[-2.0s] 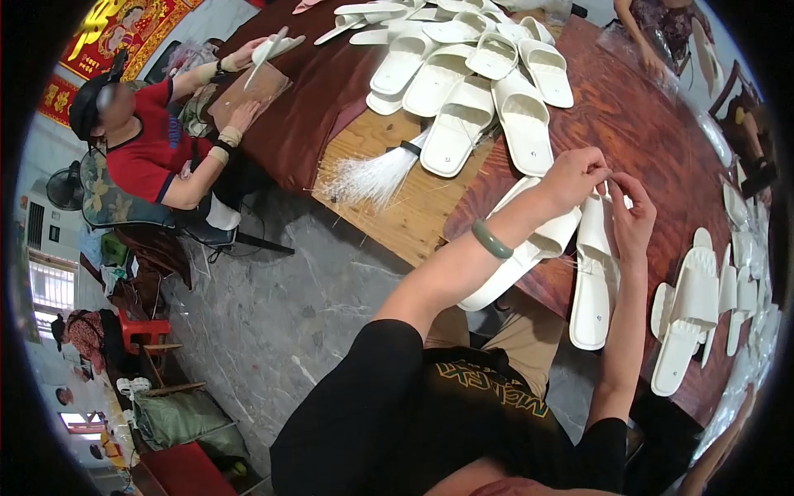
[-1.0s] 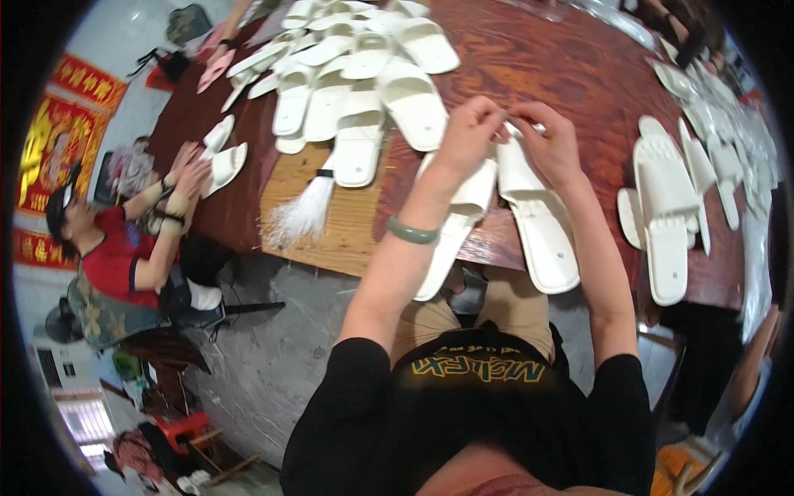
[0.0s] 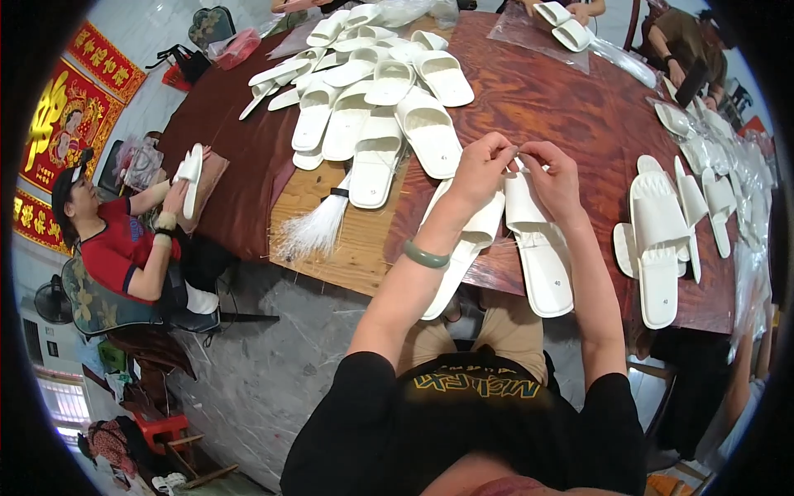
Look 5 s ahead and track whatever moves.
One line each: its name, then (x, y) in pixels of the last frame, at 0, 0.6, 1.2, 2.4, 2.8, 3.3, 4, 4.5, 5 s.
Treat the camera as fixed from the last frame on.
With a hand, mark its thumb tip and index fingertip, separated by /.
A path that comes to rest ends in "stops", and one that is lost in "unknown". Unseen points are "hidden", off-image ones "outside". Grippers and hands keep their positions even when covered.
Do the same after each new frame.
white slipper: (464, 244) (464, 244) (464, 244) (449, 241) (370, 178) (310, 134) (310, 126) hidden hidden
white slipper: (538, 242) (538, 242) (552, 229) (504, 260) (397, 188) (336, 80) (335, 84) hidden hidden
white slipper: (658, 246) (658, 246) (658, 246) (658, 246) (658, 246) (658, 246) (657, 227) (554, 209) (524, 219)
white slipper: hidden hidden hidden hidden hidden hidden hidden (638, 200) (606, 190)
white slipper: (429, 134) (429, 134) (429, 134) (429, 134) (429, 134) (429, 134) (419, 146) (431, 142) (431, 142)
left hand: (512, 149)/(515, 154) (498, 128)/(501, 129) (336, 148)/(376, 122) (490, 250)/(463, 262) (357, 187)/(357, 174) (320, 106)/(318, 113) (407, 181)/(401, 165) (536, 220)/(519, 218) (515, 206)/(502, 216)
right hand: (527, 155)/(525, 149) (534, 144)/(529, 132) (536, 210)/(547, 168) (522, 280)/(552, 225) (555, 268)/(572, 237) (576, 280)/(584, 255) (673, 221)/(674, 210) (586, 185)/(580, 162) (601, 213)/(604, 196)

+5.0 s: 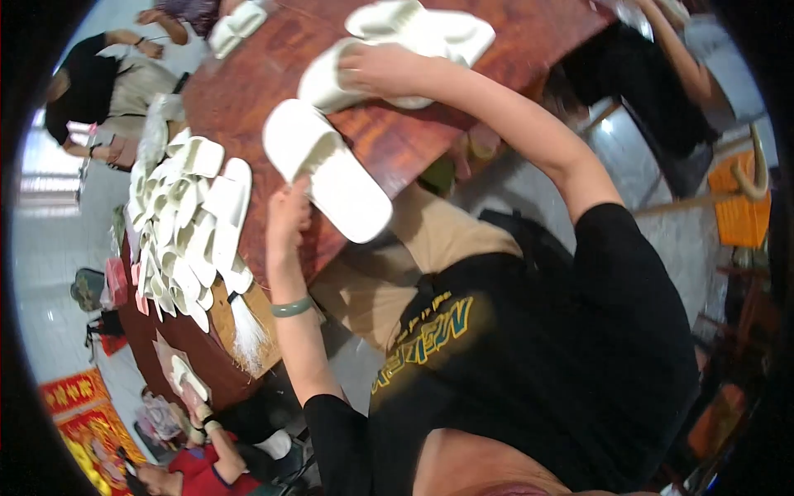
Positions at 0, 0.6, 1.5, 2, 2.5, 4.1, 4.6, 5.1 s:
white slipper: (326, 170) (274, 215) (292, 193) stops
white slipper: (347, 74) (333, 131) stops
pair of pink slippers: hidden hidden hidden hidden hidden (540, 165) (571, 148) (598, 148)
left hand: (303, 176)/(306, 192) (261, 207)/(256, 225) (250, 238)/(263, 205) (282, 250)/(288, 233) (270, 275)/(284, 261) (261, 256)/(269, 247) (265, 259)/(275, 247) (268, 267)/(280, 253)
right hand: (365, 92)/(351, 80) (317, 190)/(312, 159) (342, 274)/(331, 276) (478, 212)/(475, 209) (476, 111)/(476, 105) (566, 174)/(556, 167) (601, 164)/(591, 155) (627, 164)/(614, 143)

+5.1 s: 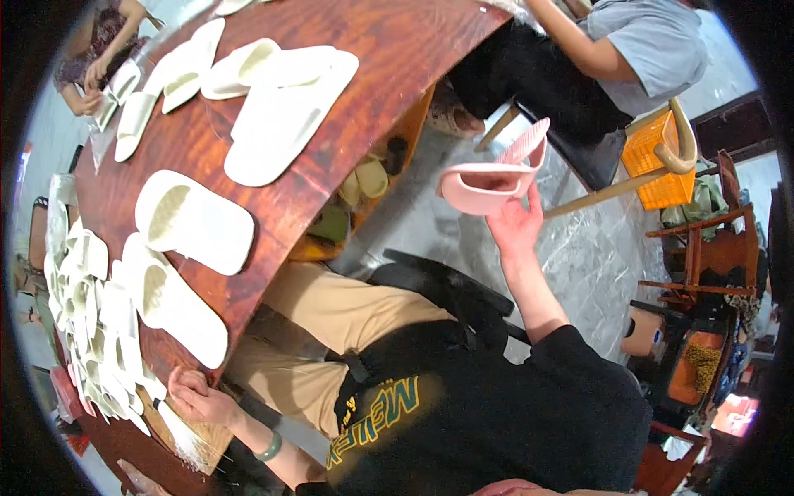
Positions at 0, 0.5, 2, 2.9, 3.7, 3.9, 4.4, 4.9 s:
thin white plastic tie: hidden hidden hidden (188, 351) (187, 319) (190, 320) hidden hidden
left hand: (171, 387)/(178, 367) (172, 387)/(181, 369) (176, 392)/(180, 367) (151, 356)/(202, 359) (201, 346)/(215, 337) (207, 346)/(224, 334) (172, 293)/(179, 283) (166, 275)/(168, 270)
right hand: (533, 184)/(514, 164) (546, 175)/(512, 152) (379, 270)/(381, 272) (185, 345)/(177, 340) (172, 296)/(168, 297) (167, 295)/(159, 295) (133, 251)/(133, 243) (144, 236)/(150, 220)

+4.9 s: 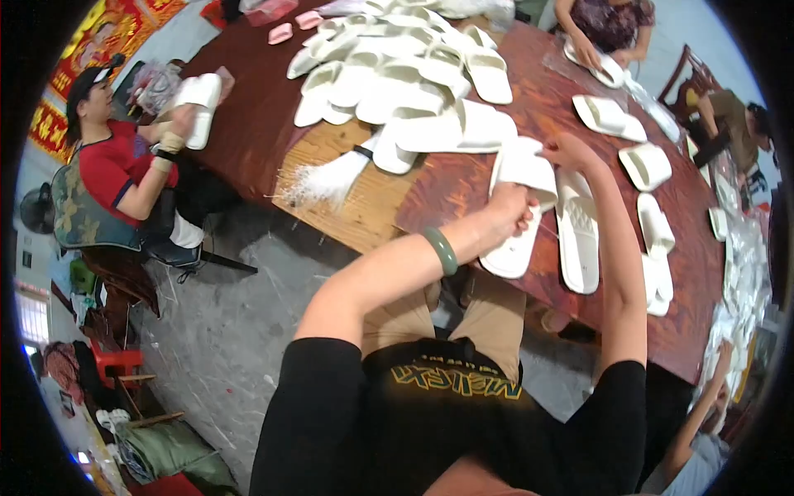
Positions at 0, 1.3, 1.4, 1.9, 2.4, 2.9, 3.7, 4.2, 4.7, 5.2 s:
white slipper: (519, 205) (505, 213) (502, 214) (506, 215) (501, 211) (508, 217) (517, 225) stops
thin white plastic tie: hidden (540, 217) (536, 218) (531, 231) hidden hidden hidden hidden (559, 246) hidden
left hand: (525, 192)/(529, 194) (515, 197)/(520, 197) (513, 197)/(518, 198) (516, 187)/(522, 190) (516, 187)/(518, 185) (506, 195)/(511, 196) (513, 173)/(528, 174) (517, 188)/(526, 187) (517, 175)/(512, 185) (566, 165)/(564, 174)
right hand: (535, 154)/(545, 156) (556, 153)/(557, 161) (550, 157)/(557, 164) (510, 155)/(506, 157) (513, 161)/(521, 167) (530, 161)/(519, 156) (512, 216)/(508, 192) (511, 214)/(514, 199) (566, 242)/(564, 238) (579, 223)/(579, 228)

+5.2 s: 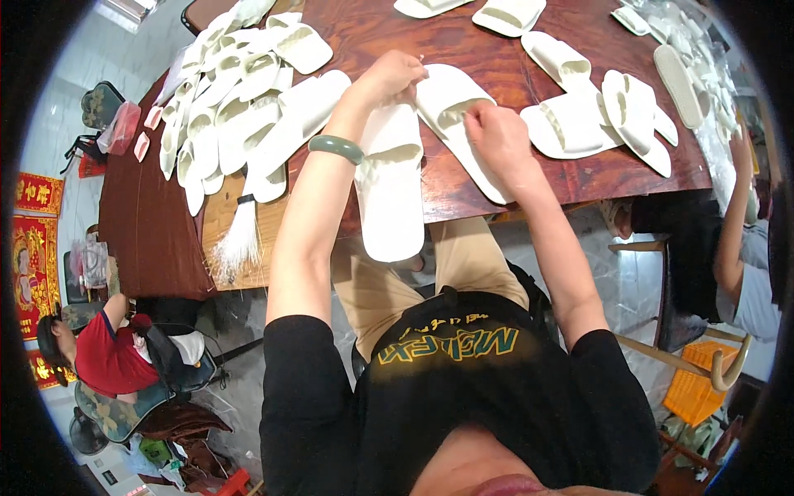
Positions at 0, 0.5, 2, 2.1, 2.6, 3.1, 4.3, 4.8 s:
white slipper: (465, 130) (463, 129) (445, 135) stops
thin white plastic tie: hidden hidden (387, 66) (396, 58) (397, 65) (396, 67) (402, 71) (412, 68)
left hand: (424, 70)/(429, 79) (431, 79)/(434, 85) (361, 58)/(372, 54) (375, 59)/(387, 57) (379, 63)/(393, 65) (382, 65)/(395, 73) (398, 74)/(407, 81) (406, 73)/(413, 82)
right hand: (471, 115)/(476, 119) (460, 114)/(468, 116) (411, 57)/(407, 52) (413, 60)/(409, 52) (408, 64)/(405, 59) (406, 68)/(403, 61) (413, 69)/(407, 66) (421, 68)/(416, 64)

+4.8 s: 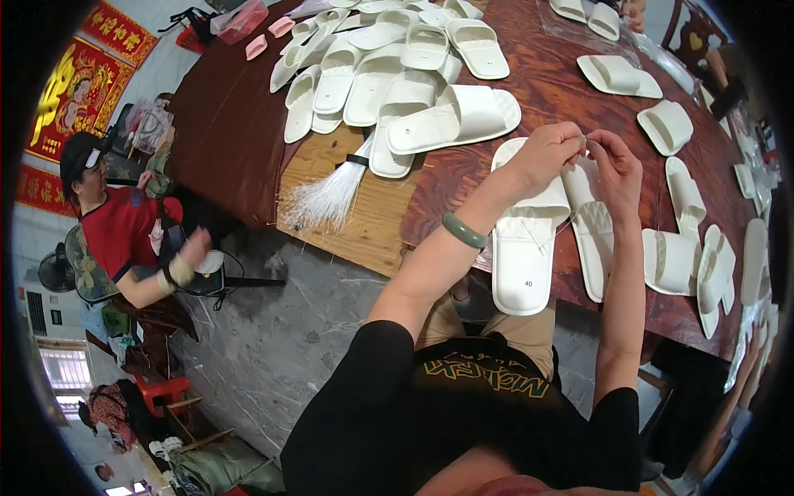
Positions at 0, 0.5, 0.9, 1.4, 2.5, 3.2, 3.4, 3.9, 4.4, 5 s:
white slipper: (526, 226) (526, 226) (526, 226) (526, 226) (526, 226) (512, 212) (517, 217) (391, 198) (322, 81) (346, 134)
white slipper: (588, 226) (588, 226) (588, 226) (588, 226) (588, 226) (574, 215) (580, 226) (431, 195) (352, 79) (372, 92)
left hand: (581, 143)/(582, 154) (582, 147)/(587, 154) (561, 153)/(570, 138) (580, 142)/(582, 149) (391, 224)/(404, 188) (553, 197)/(522, 194) (543, 197)/(526, 194) (409, 166)/(404, 145) (318, 43)/(311, 56) (403, 117)/(398, 114)
right hand: (592, 144)/(589, 137) (599, 147)/(595, 135) (575, 142)/(572, 124) (595, 143)/(589, 140) (625, 119)/(618, 110) (570, 269)/(582, 251) (559, 288)/(569, 272) (529, 365)/(531, 357) (534, 367)/(536, 364) (633, 338)/(636, 332)

